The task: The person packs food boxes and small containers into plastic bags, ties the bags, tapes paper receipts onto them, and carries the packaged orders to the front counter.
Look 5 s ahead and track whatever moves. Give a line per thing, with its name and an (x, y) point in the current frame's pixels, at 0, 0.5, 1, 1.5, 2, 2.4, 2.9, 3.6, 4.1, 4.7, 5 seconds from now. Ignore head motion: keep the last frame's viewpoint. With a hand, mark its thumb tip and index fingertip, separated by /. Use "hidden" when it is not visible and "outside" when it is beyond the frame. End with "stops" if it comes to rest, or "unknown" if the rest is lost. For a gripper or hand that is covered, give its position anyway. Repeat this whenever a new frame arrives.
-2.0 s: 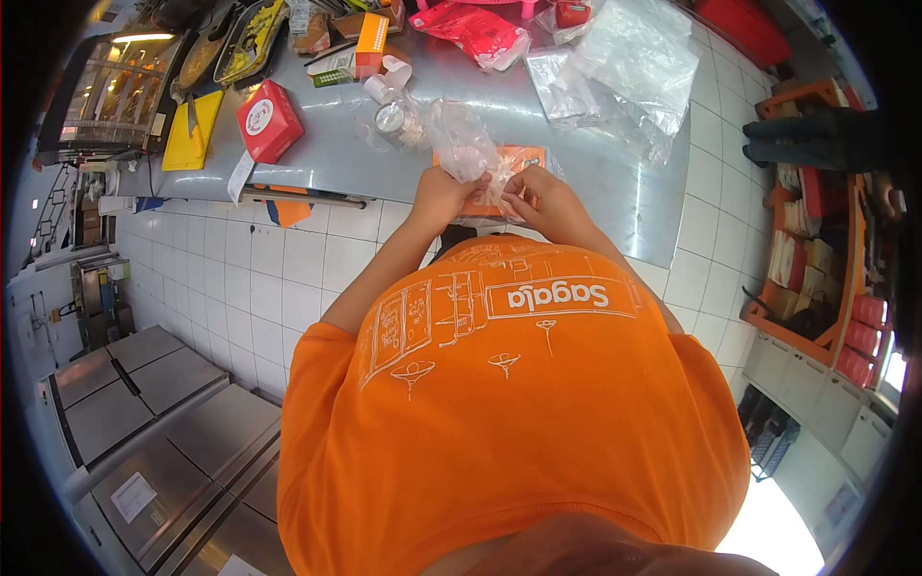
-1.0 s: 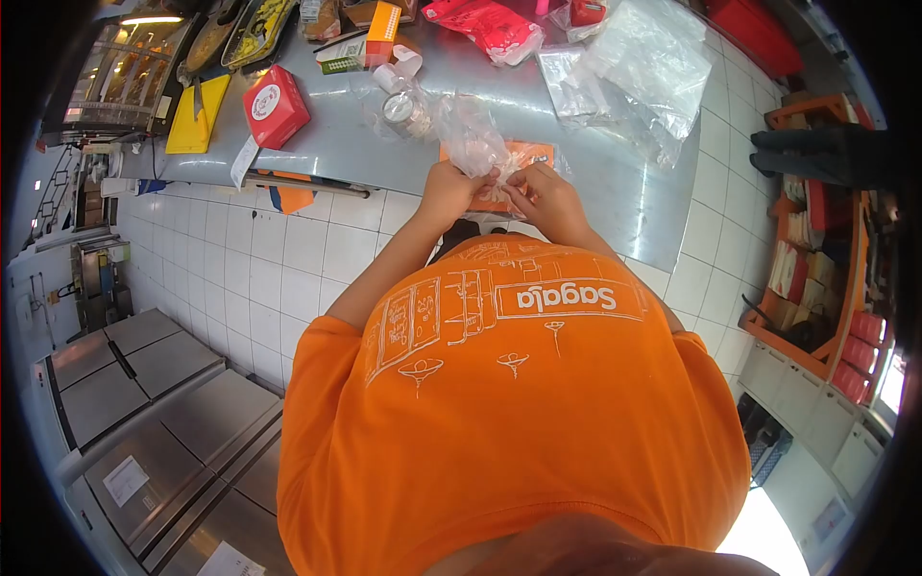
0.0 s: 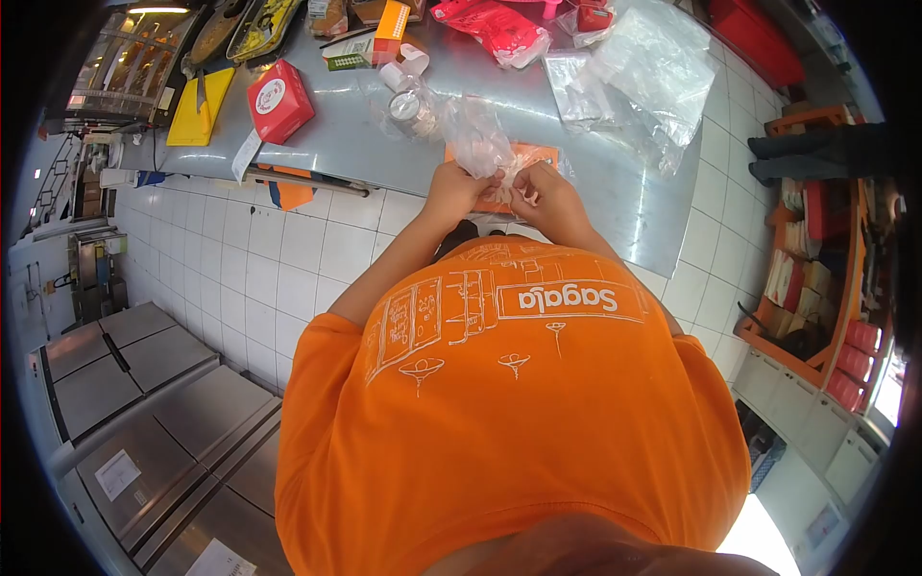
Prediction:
orange food box in clear plastic bag: (507, 173) (508, 172) (506, 171) (507, 171) (506, 172) (486, 158) stops
small lidded cup in clear plastic bag: (408, 109) (408, 109) (408, 109) (408, 109) (408, 109) (406, 107) (372, 90) (358, 121) (356, 125) (360, 130) (363, 133)
left hand: (505, 174)/(495, 171) (505, 174)/(496, 170) (503, 177)/(491, 170) (501, 171)/(497, 170) (489, 174)/(479, 161) (373, 79)/(359, 74) (315, 85)/(324, 62) (324, 75)/(339, 90) (323, 68)/(335, 86) (333, 108)/(325, 104) (331, 100)/(322, 97)
right hand: (512, 194)/(521, 187) (513, 194)/(521, 186) (506, 195)/(513, 187) (520, 202)/(514, 199) (498, 203)/(513, 198) (396, 135)/(411, 149) (357, 64)/(363, 62) (329, 87)/(335, 86) (335, 90)/(341, 92) (332, 98)/(346, 86) (345, 94)/(346, 102)

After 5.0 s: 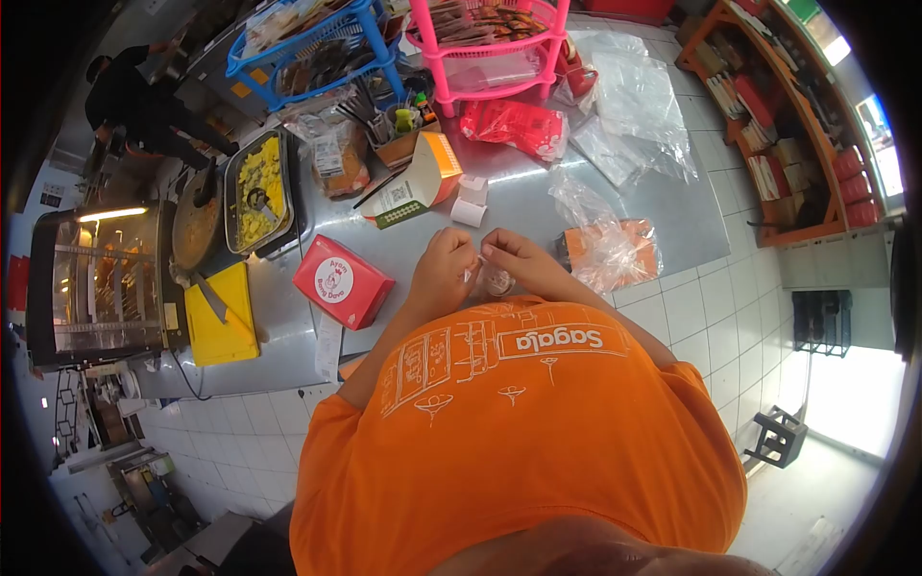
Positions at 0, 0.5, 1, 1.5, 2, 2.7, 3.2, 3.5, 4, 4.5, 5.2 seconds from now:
small lidded cup in clear plastic bag: (494, 281) (495, 280) (497, 268) (498, 258) (500, 256) (500, 253) (499, 257) (501, 263) (502, 267) stops
left hand: (478, 263)/(468, 263) (477, 264)/(468, 266) (465, 257)/(456, 269) (476, 242)/(465, 238) (485, 247)/(476, 242) (462, 278)/(453, 283) (484, 235)/(480, 215) (502, 243)/(498, 235) (498, 239)/(497, 238) (494, 238)/(491, 239) (485, 256)/(484, 238)
right hand: (488, 251)/(482, 259) (481, 251)/(476, 256) (508, 236)/(508, 233) (504, 237)/(506, 230) (511, 225)/(505, 214) (531, 231)/(528, 231) (517, 235)/(520, 227) (507, 234)/(510, 229) (501, 248)/(513, 244) (503, 244)/(510, 243) (503, 234)/(520, 248)

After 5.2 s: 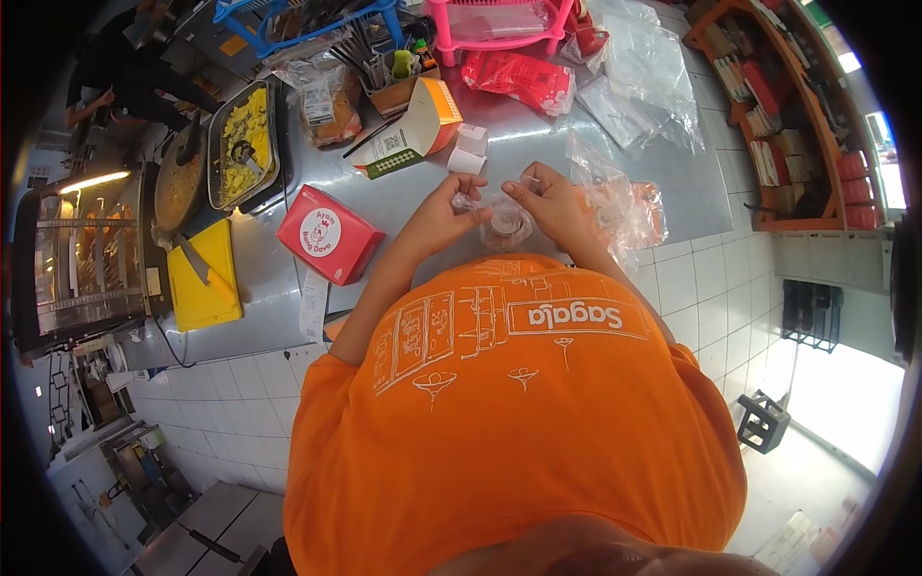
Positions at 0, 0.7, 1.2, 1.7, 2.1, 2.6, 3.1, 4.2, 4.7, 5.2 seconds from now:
orange food box in clear plastic bag: (622, 215) (622, 215) (622, 215) (622, 215) (622, 215) (622, 215) (622, 215) (604, 221) (599, 205) (586, 178)
small lidded cup in clear plastic bag: (504, 225) (499, 229) (491, 236) (472, 227) (453, 207) (444, 209) (465, 210) (507, 235) (539, 242) (652, 240)
left hand: (486, 206)/(485, 187) (485, 214)/(484, 181) (489, 218)/(495, 216) (467, 209)/(459, 209) (454, 219)/(457, 218) (431, 202)/(449, 187) (454, 203)/(465, 188) (498, 220)/(502, 198) (528, 231)/(526, 200) (649, 220)/(635, 196)
right hand: (507, 183)/(524, 200) (501, 211)/(502, 200) (488, 220)/(498, 214) (471, 201)/(485, 212) (467, 149)/(472, 162) (403, 37)/(415, 40) outside (611, 188)/(623, 173) (616, 133)/(609, 124) (640, 143)/(637, 142)

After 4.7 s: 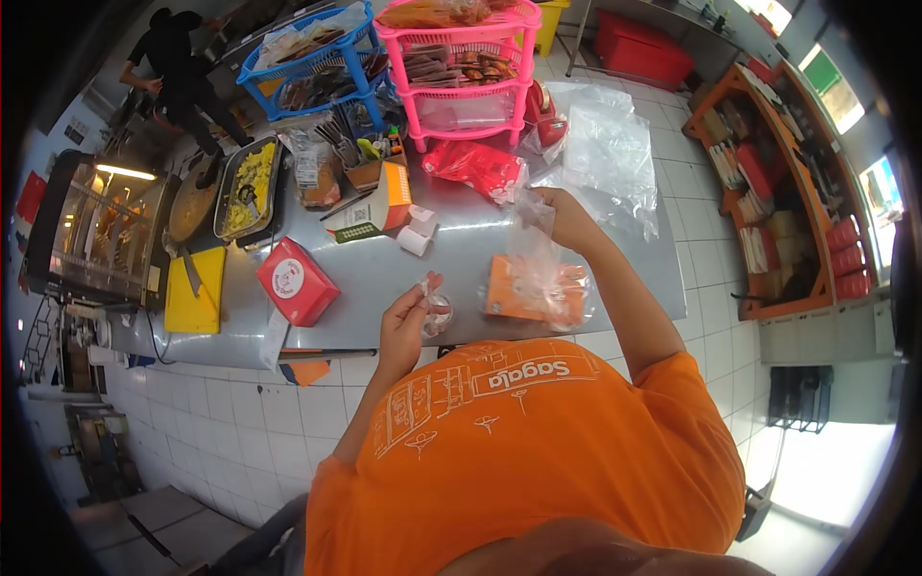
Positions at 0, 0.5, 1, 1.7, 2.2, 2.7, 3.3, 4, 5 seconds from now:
orange food box in clear plastic bag: (536, 289) (529, 263) (541, 285) (523, 269) (524, 265) (522, 269) (527, 274) (530, 272) (521, 278)
small lidded cup in clear plastic bag: (435, 311) (542, 317) (538, 324) (531, 333) (554, 313) (552, 315) (521, 301) (508, 296) (492, 301)
left hand: (423, 300)/(430, 274) (536, 298)/(530, 276) (536, 281)/(529, 256) (520, 279)/(529, 272) (552, 287)/(533, 261) (543, 295)/(544, 280) (507, 281)/(501, 280) (506, 266)/(495, 263) (464, 274)/(463, 280)
right hand: (519, 218)/(520, 210) (539, 226)/(546, 226) (544, 305)/(523, 276) (577, 241)/(570, 247) (564, 221)/(546, 222) (557, 271)/(551, 269) (523, 264)/(517, 254) (539, 243)/(532, 244) (512, 252)/(511, 246)

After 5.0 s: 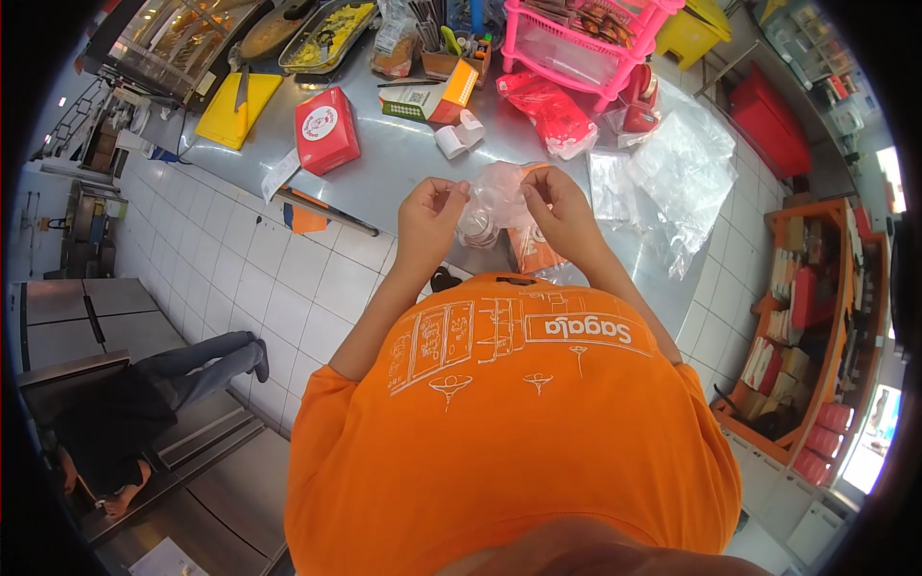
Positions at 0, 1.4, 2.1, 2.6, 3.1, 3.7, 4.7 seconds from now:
small lidded cup in clear plastic bag: (478, 228) (479, 221) (480, 221) (480, 223) (484, 227) (472, 216) (451, 184)
long white paper receipt: (460, 134) (460, 134) (460, 134) (460, 134) (460, 134) (460, 134) (615, 169)
left hand: (465, 187)/(463, 193) (471, 185)/(474, 181) (473, 185)/(474, 181) (471, 189)/(474, 185) (480, 200)/(485, 196) (464, 203)/(470, 195) (440, 197)/(441, 157)
right hand: (524, 192)/(528, 187) (491, 182)/(490, 177) (492, 186)/(490, 180) (491, 190)/(491, 184) (501, 195)/(501, 184) (483, 147)/(491, 144) (614, 148)/(607, 136)

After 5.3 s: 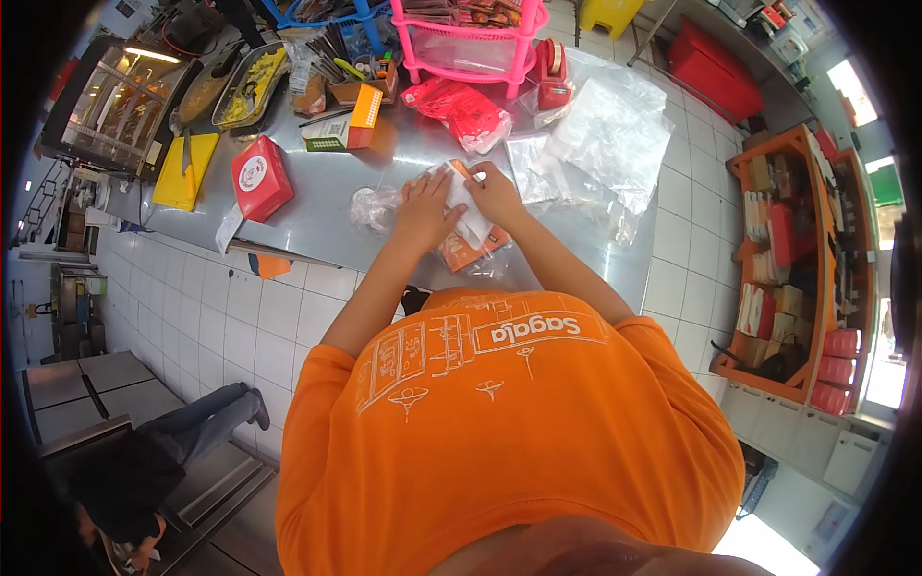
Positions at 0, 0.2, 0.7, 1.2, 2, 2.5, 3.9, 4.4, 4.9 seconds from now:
long white paper receipt: (467, 207) (475, 206) (480, 221) stops
left hand: (459, 206)/(448, 171) (463, 212)/(445, 174) (474, 233)/(450, 176) (471, 230)/(447, 175) (470, 233)/(451, 178) (471, 233)/(450, 178) (473, 230)/(467, 186) (479, 234)/(476, 195) (488, 253)/(473, 200)
right hand: (465, 185)/(475, 172) (478, 206)/(490, 188) (562, 124)/(557, 127) (559, 66)/(563, 78) (481, 131)/(477, 130) (439, 169)/(439, 155) (553, 70)/(554, 80) (559, 107)/(559, 109) (552, 174)/(547, 175)

